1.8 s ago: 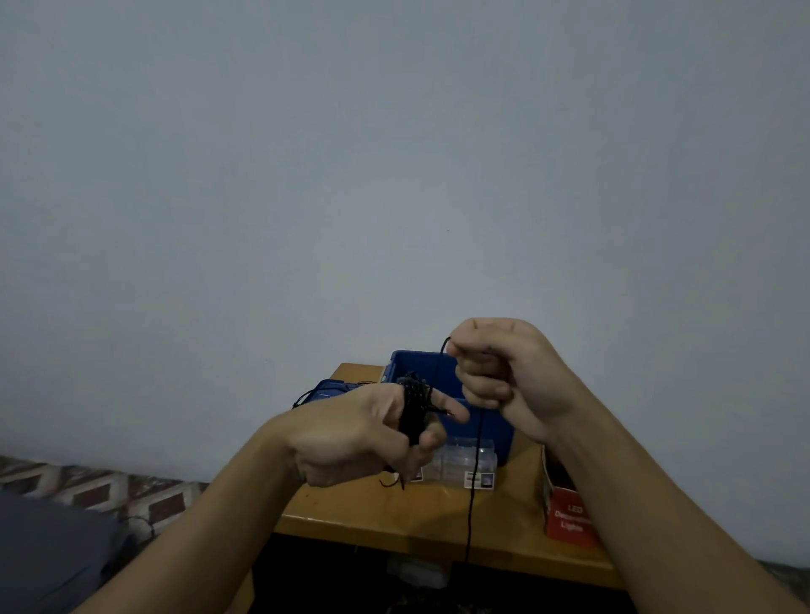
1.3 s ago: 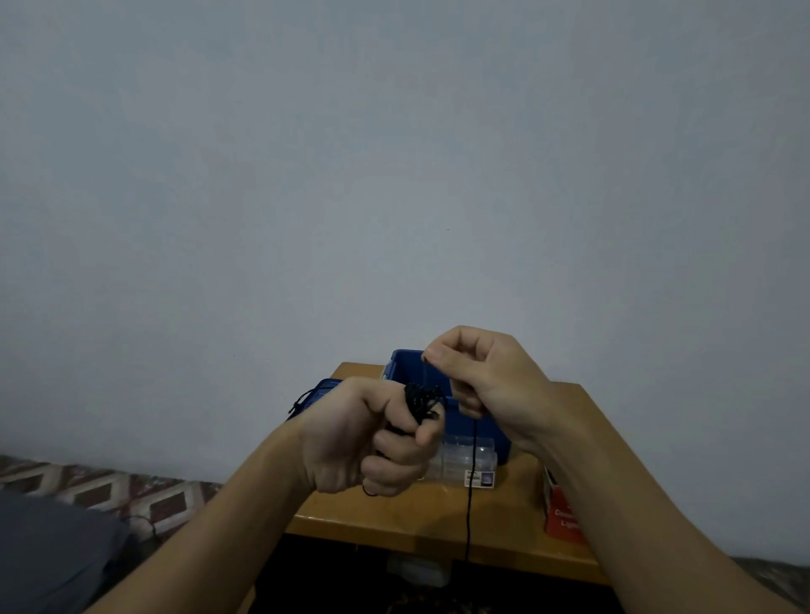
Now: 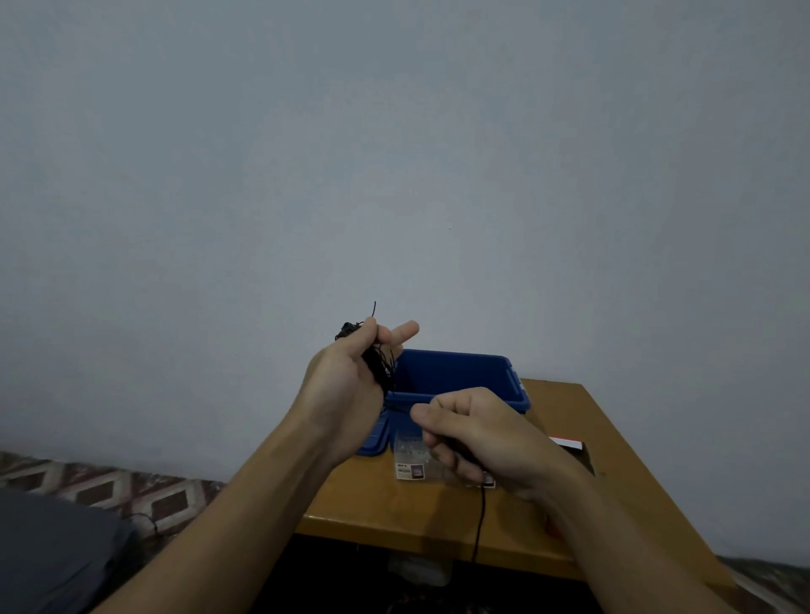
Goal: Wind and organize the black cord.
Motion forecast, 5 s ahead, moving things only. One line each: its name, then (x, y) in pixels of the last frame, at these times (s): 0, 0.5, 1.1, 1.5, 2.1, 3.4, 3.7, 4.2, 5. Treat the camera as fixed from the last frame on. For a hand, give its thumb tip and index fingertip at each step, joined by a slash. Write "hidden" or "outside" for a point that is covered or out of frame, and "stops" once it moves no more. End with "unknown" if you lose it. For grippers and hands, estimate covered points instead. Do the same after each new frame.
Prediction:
black cord: (376, 362) (399, 387) (411, 395) (410, 386) (405, 378) (403, 387) (413, 397) (403, 383) (400, 363)
left hand: (369, 319)/(385, 345) (409, 346)/(437, 382) (412, 324)/(423, 426) (399, 318)/(435, 405) (429, 373)/(463, 359) (418, 357)/(433, 398) (417, 331)/(423, 426) (421, 341)/(409, 409) (418, 370)/(449, 327)
right hand: (411, 406)/(425, 444) (435, 361)/(435, 389) (431, 350)/(430, 372) (431, 376)/(419, 392) (409, 424)/(400, 443) (439, 351)/(443, 385) (441, 351)/(437, 381) (439, 362)/(426, 380) (411, 420)/(406, 440)

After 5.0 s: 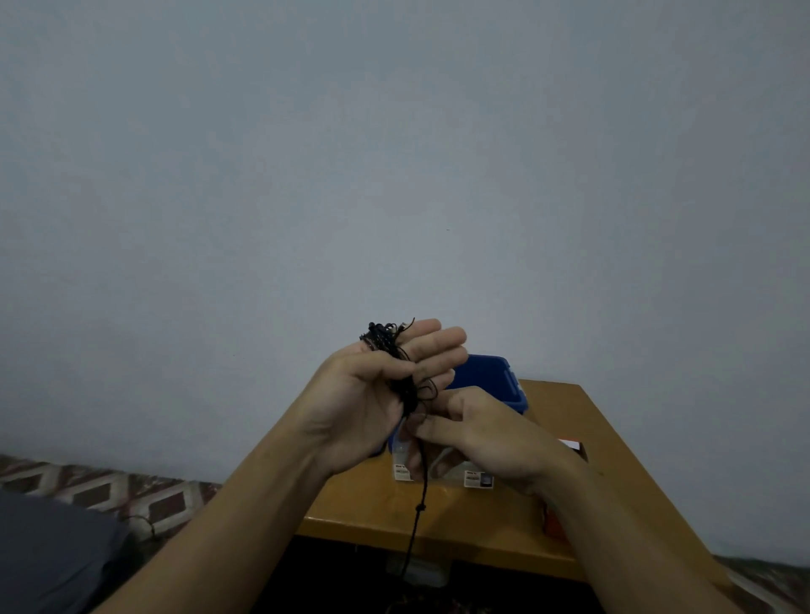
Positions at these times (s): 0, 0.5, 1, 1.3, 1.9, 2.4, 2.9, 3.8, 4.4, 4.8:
black cord: (397, 363) (388, 359) (394, 357) (386, 368) (402, 419) (408, 391) (404, 375) (387, 355) (404, 386) (418, 415)
left hand: (415, 370)/(446, 327) (375, 304)/(412, 313) (367, 291)/(394, 297) (371, 306)/(394, 318) (420, 344)/(455, 433) (431, 361)/(447, 420) (402, 357)/(468, 342) (375, 309)/(433, 310) (399, 318)/(430, 349) (420, 341)/(465, 412)
right hand: (408, 420)/(404, 441) (414, 417)/(413, 441) (418, 394)/(442, 429) (436, 366)/(470, 405) (453, 343)/(446, 367) (441, 357)/(431, 378) (419, 401)/(412, 414) (413, 407)/(418, 440) (427, 374)/(462, 413) (442, 352)/(482, 385)

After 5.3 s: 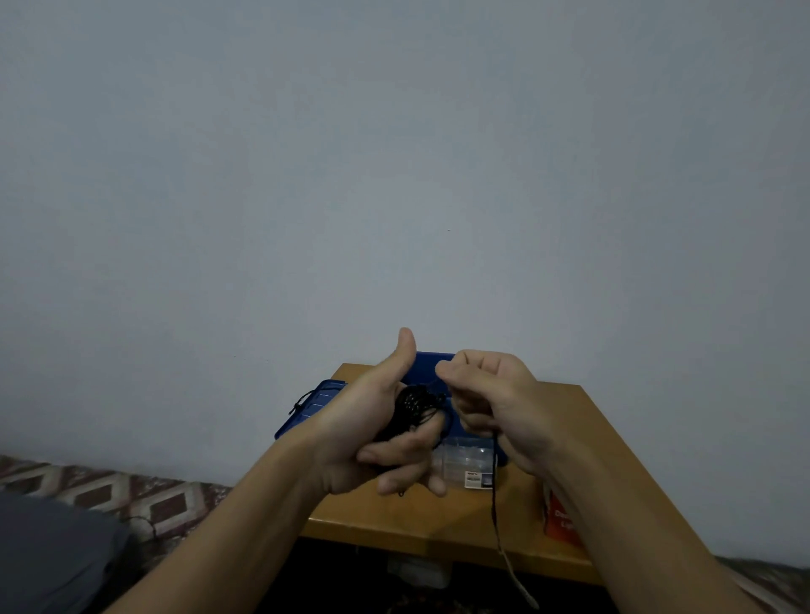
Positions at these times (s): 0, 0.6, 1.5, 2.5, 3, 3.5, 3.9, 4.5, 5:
black cord: (413, 408) (396, 376) (382, 351) (404, 392) (412, 414) (406, 389) (400, 378) stops
left hand: (417, 330)/(406, 447) (387, 305)/(439, 376) (349, 295)/(418, 311) (403, 328)/(429, 367) (418, 336)/(464, 440) (426, 341)/(388, 412) (401, 320)/(381, 404) (396, 320)/(375, 401) (404, 323)/(377, 399)
right hand: (437, 363)/(469, 396) (429, 379)/(418, 402) (412, 415)/(414, 445) (441, 371)/(445, 395) (434, 355)/(435, 373) (432, 368)/(424, 379) (425, 380)/(412, 382) (417, 380)/(396, 383) (418, 381)/(392, 360)

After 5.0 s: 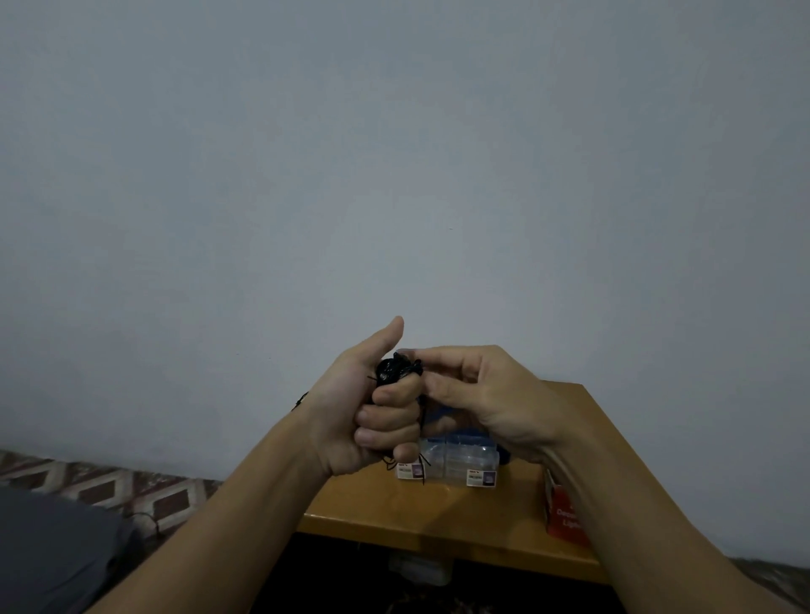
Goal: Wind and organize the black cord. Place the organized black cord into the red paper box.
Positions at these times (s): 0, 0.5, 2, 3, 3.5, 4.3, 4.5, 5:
black cord: (397, 373) (396, 377) (409, 392) (439, 399) (440, 401) (466, 404) (491, 403) (571, 420)
left hand: (407, 321)/(380, 396) (410, 329)/(377, 397) (446, 323)/(413, 380) (432, 383)/(444, 397) (426, 380)/(422, 403) (455, 386)/(455, 395) (477, 389)/(478, 396) (557, 409)/(558, 415)
right hand: (420, 378)/(395, 358) (419, 378)/(392, 367) (434, 381)/(416, 392) (445, 391)/(440, 409) (451, 402)/(456, 418) (476, 396)/(466, 400) (502, 397)/(491, 394) (581, 421)/(575, 420)

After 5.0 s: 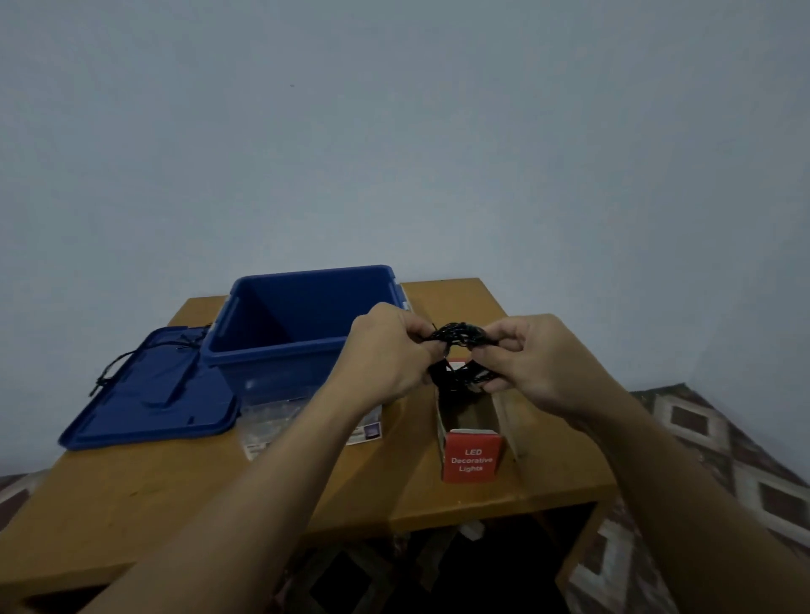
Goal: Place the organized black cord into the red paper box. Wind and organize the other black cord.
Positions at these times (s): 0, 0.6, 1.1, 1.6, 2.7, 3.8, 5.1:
black cord: (461, 357) (474, 385) (471, 388) (470, 404) (459, 402) (459, 402) hidden
left hand: (443, 339)/(446, 345) (455, 374)/(458, 369) (467, 376)/(465, 359) (453, 379)/(446, 371) (441, 392)/(424, 378) (410, 360)/(412, 361) (84, 382)/(89, 368)
right hand: (474, 348)/(467, 349) (487, 372)/(475, 365) (472, 380)/(468, 370) (474, 384)/(499, 383) (510, 386)/(517, 387) (508, 370)/(507, 365) (122, 374)/(133, 341)

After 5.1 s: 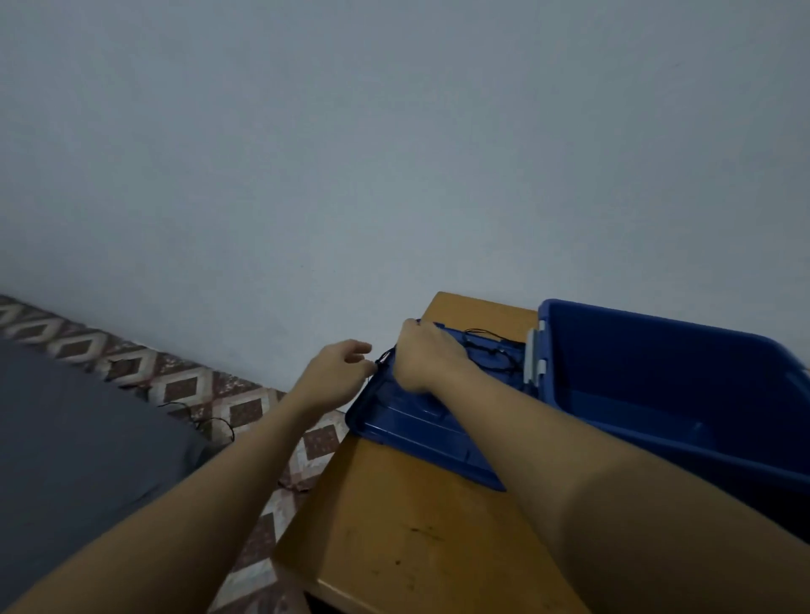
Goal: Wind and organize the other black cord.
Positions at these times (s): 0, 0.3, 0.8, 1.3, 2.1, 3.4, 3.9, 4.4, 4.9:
black cord with knotted loose ends: (395, 351) (390, 350) (376, 327) (455, 364) (789, 483) hidden outside outside hidden
left hand: (369, 362)/(369, 346) (373, 352)/(376, 358) (306, 355)/(319, 381) (447, 527)/(454, 598) (613, 413)/(630, 519) unknown
right hand: (402, 367)/(412, 333) (421, 365)/(419, 363) (415, 315)/(431, 339) (557, 365)/(488, 320) unknown

